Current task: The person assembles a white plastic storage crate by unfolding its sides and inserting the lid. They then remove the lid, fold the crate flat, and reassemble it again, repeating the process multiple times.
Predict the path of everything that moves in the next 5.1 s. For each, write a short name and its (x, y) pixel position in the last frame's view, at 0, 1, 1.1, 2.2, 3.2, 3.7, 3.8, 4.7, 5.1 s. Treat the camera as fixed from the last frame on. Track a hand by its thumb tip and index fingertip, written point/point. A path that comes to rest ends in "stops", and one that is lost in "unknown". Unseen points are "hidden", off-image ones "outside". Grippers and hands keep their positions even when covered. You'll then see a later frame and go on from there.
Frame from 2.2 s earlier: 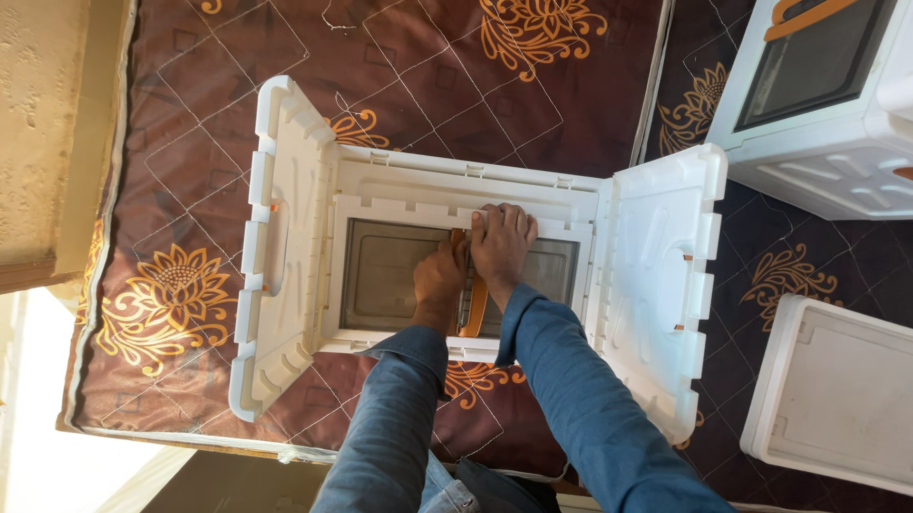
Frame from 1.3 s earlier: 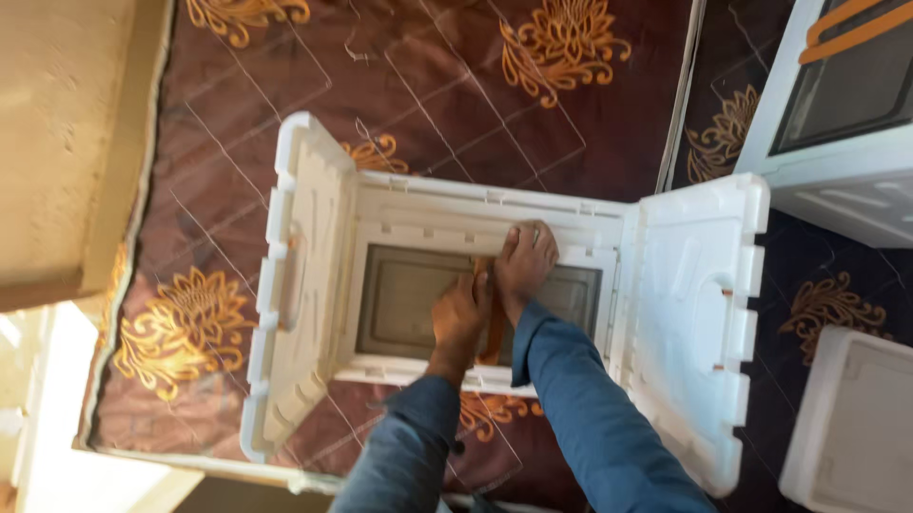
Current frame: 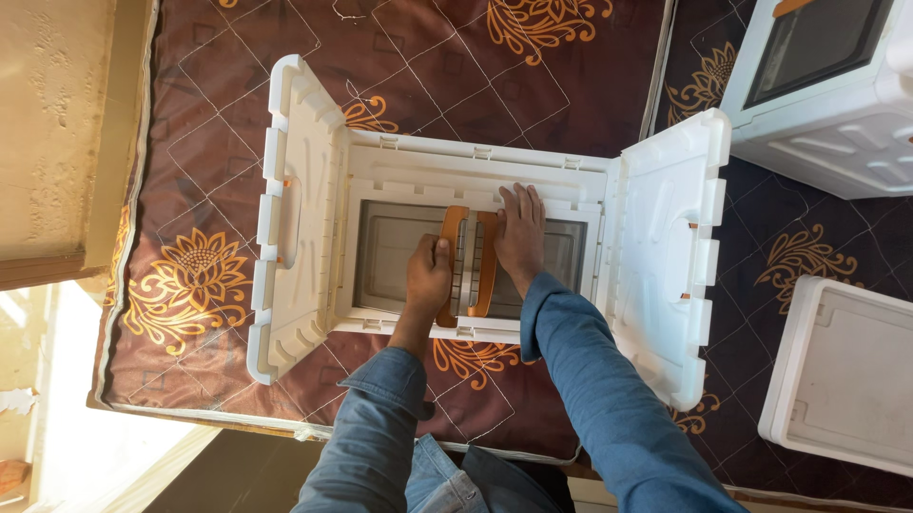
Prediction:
white folding crate with orange handles: (474, 245) (476, 245) (474, 245) (475, 265) (521, 443) (543, 421) (548, 425) (461, 313) (445, 259)
left hand: (443, 242)/(444, 250) (461, 249)/(454, 251) (460, 249)/(453, 250) (463, 314)/(452, 290) (577, 373)/(564, 334) (588, 408)/(571, 369) (586, 411)/(568, 374) (471, 340)/(464, 314) (436, 329)/(435, 306)
right hand: (502, 211)/(503, 191) (505, 217)/(503, 192) (504, 216)/(502, 190) (509, 308)/(528, 288) (704, 472)/(747, 471) (694, 444)/(728, 425) (697, 449)/(724, 435) (520, 374)/(513, 360) (484, 347)/(478, 326)

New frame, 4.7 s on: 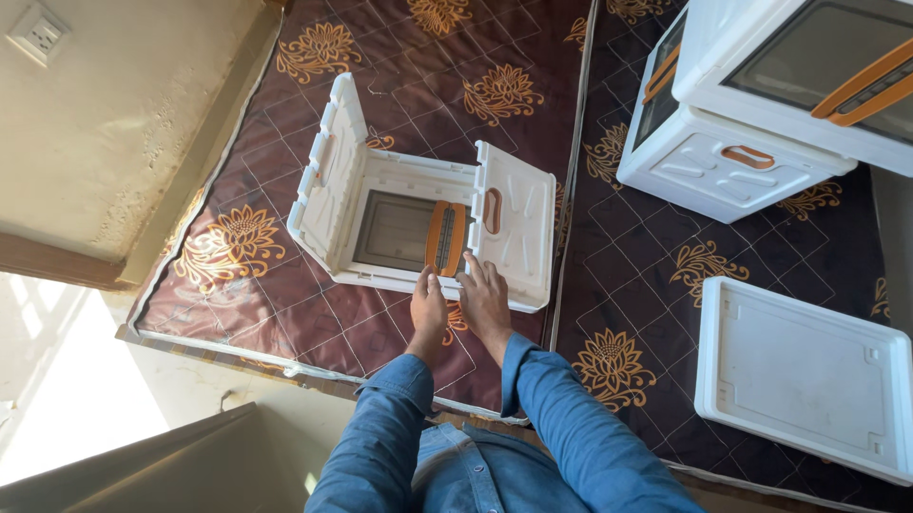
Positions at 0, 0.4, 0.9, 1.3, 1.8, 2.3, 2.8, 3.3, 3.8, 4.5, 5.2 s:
white folding crate with orange handles: (425, 224) (420, 214) (425, 216) (410, 216) (417, 221) (428, 218) (447, 224) (451, 229) (434, 222) stops
left hand: (432, 276)/(430, 267) (408, 280)/(409, 273) (396, 249)/(399, 239) (328, 219)/(335, 203) (290, 227)/(300, 217) (367, 238)/(375, 234) (416, 277)/(417, 268) (418, 286)/(418, 272) (442, 276)/(444, 266) (572, 312)/(571, 299) (624, 358)/(621, 343)
right hand: (465, 291)/(460, 278) (443, 298)/(440, 280) (430, 290)/(436, 263) (350, 230)/(361, 203) (300, 232)/(301, 216) (380, 253)/(387, 241) (420, 280)/(429, 261) (421, 292)/(433, 261) (462, 288)/(476, 272) (583, 338)/(595, 328) (655, 394)/(667, 388)

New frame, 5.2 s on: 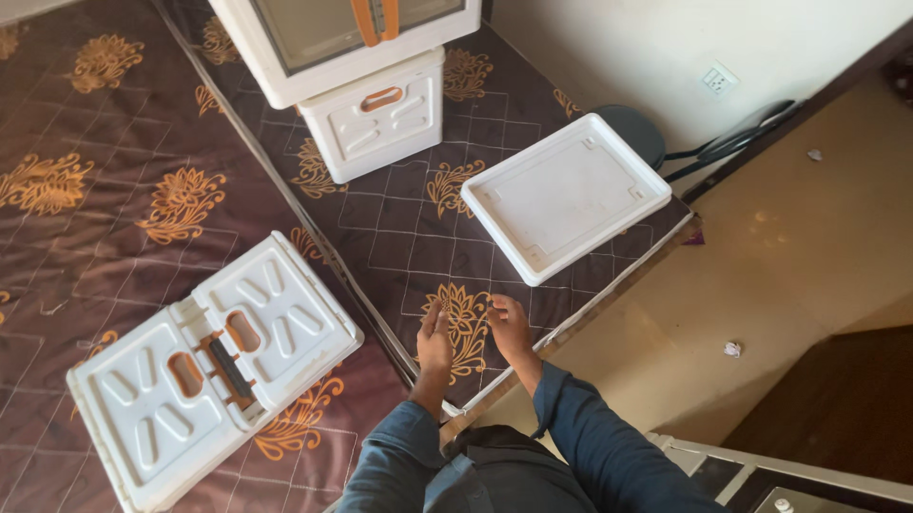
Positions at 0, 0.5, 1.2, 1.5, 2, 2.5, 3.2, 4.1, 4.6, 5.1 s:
white rectangular plastic rim frame: (565, 197) (565, 197) (565, 197) (564, 192) (565, 197) (563, 199) (526, 211) (407, 257) (332, 321) (298, 347)
left hand: (441, 310)/(436, 299) (466, 280)/(461, 269) (569, 239)/(560, 234) (570, 242)/(562, 237) (575, 244)/(564, 237) (581, 248)/(568, 239) (551, 255)/(543, 253) (442, 334)/(434, 328) (369, 398)/(360, 392) (342, 413)/(333, 412)
right hand: (488, 309)/(493, 296) (528, 270)/(533, 262) (604, 234)/(609, 242) (596, 230)/(596, 248) (599, 236)/(600, 249) (587, 235)/(582, 244) (579, 235)/(570, 241) (504, 275)/(489, 275) (434, 303)/(425, 310) (397, 306)/(389, 314)

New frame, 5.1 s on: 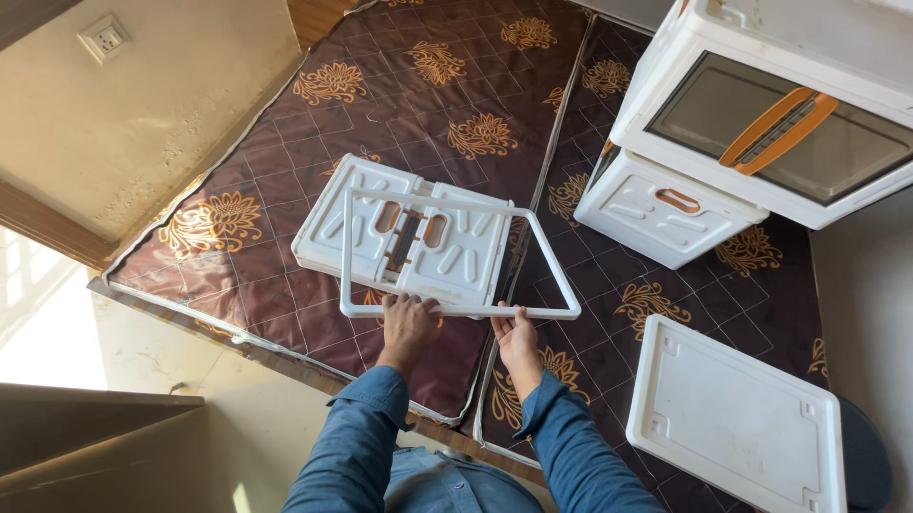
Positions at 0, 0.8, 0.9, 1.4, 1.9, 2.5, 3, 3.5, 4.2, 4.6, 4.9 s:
white rectangular plastic rim frame: (454, 256) (395, 222) (396, 224) (403, 227) (404, 229) (407, 231) (406, 229) (399, 212) stops
left hand: (438, 314)/(434, 308) (338, 264)/(345, 256) (337, 265)/(343, 257) (338, 267)/(350, 260) (335, 262)/(348, 256) (334, 266)/(346, 259) (347, 265)/(349, 237) (410, 276)/(414, 264) (524, 352)/(525, 346) (548, 364)/(549, 359) (566, 375)/(567, 370)
right hand: (524, 304)/(514, 303) (424, 279)/(421, 279) (422, 279)/(418, 279) (422, 285)/(422, 288) (424, 288)/(422, 296) (425, 290)/(423, 298) (436, 291)/(432, 302) (470, 323)/(469, 329) (571, 414)/(565, 413) (597, 431)/(588, 430) (618, 440)/(608, 440)

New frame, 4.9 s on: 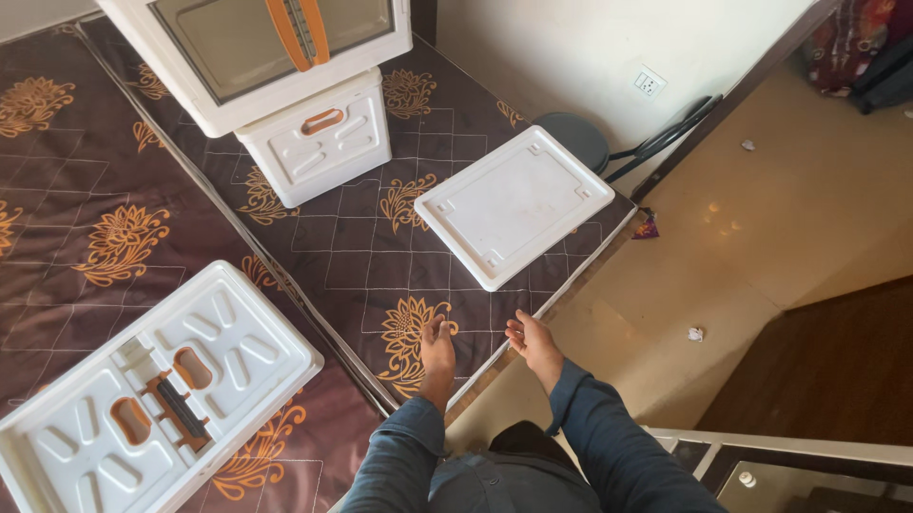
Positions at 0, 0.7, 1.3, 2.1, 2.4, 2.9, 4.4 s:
white plastic crate lid: (514, 205) (514, 205) (535, 193) (535, 196) (532, 198) (527, 212) (323, 334)
left hand: (444, 319)/(441, 313) (478, 267)/(468, 269) (514, 279)/(488, 281) (511, 279)/(483, 290) (502, 274)/(491, 282) (492, 292)/(478, 294) (380, 411)/(369, 409)
right hand: (518, 307)/(514, 313) (548, 241)/(545, 249) (556, 234)/(556, 243) (563, 239)/(562, 252) (570, 225)/(565, 235) (570, 233)/(568, 244) (414, 311)/(408, 308)

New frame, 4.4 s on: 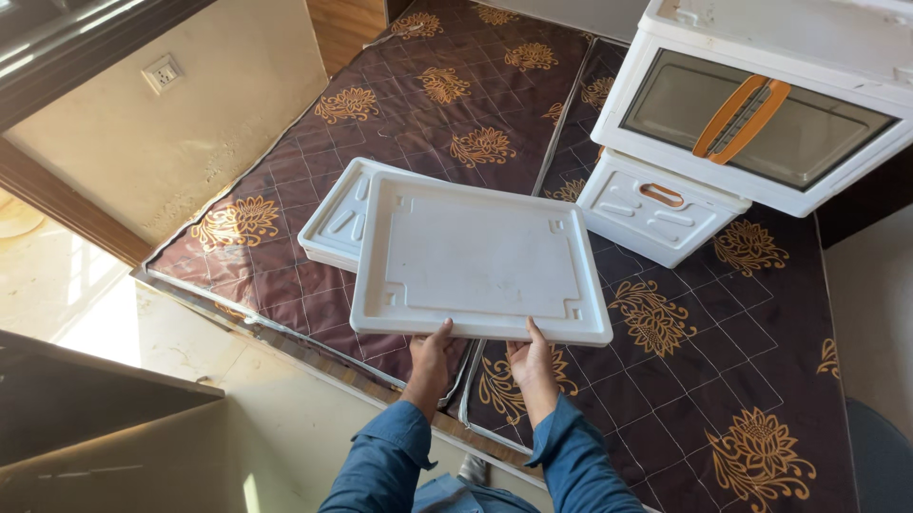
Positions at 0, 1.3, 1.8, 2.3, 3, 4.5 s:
white plastic crate lid: (481, 259) (402, 213) (394, 193) (400, 199) (401, 201) (410, 217)
left hand: (448, 319)/(444, 314) (367, 246)/(361, 246) (357, 226)/(355, 230) (364, 237)/(362, 238) (357, 229)/(356, 240) (364, 258)/(357, 267)
right hand: (531, 317)/(530, 314) (452, 253)/(455, 255) (433, 238)/(438, 242) (434, 245)/(437, 248) (432, 262)/(427, 280) (435, 275)/(430, 293)

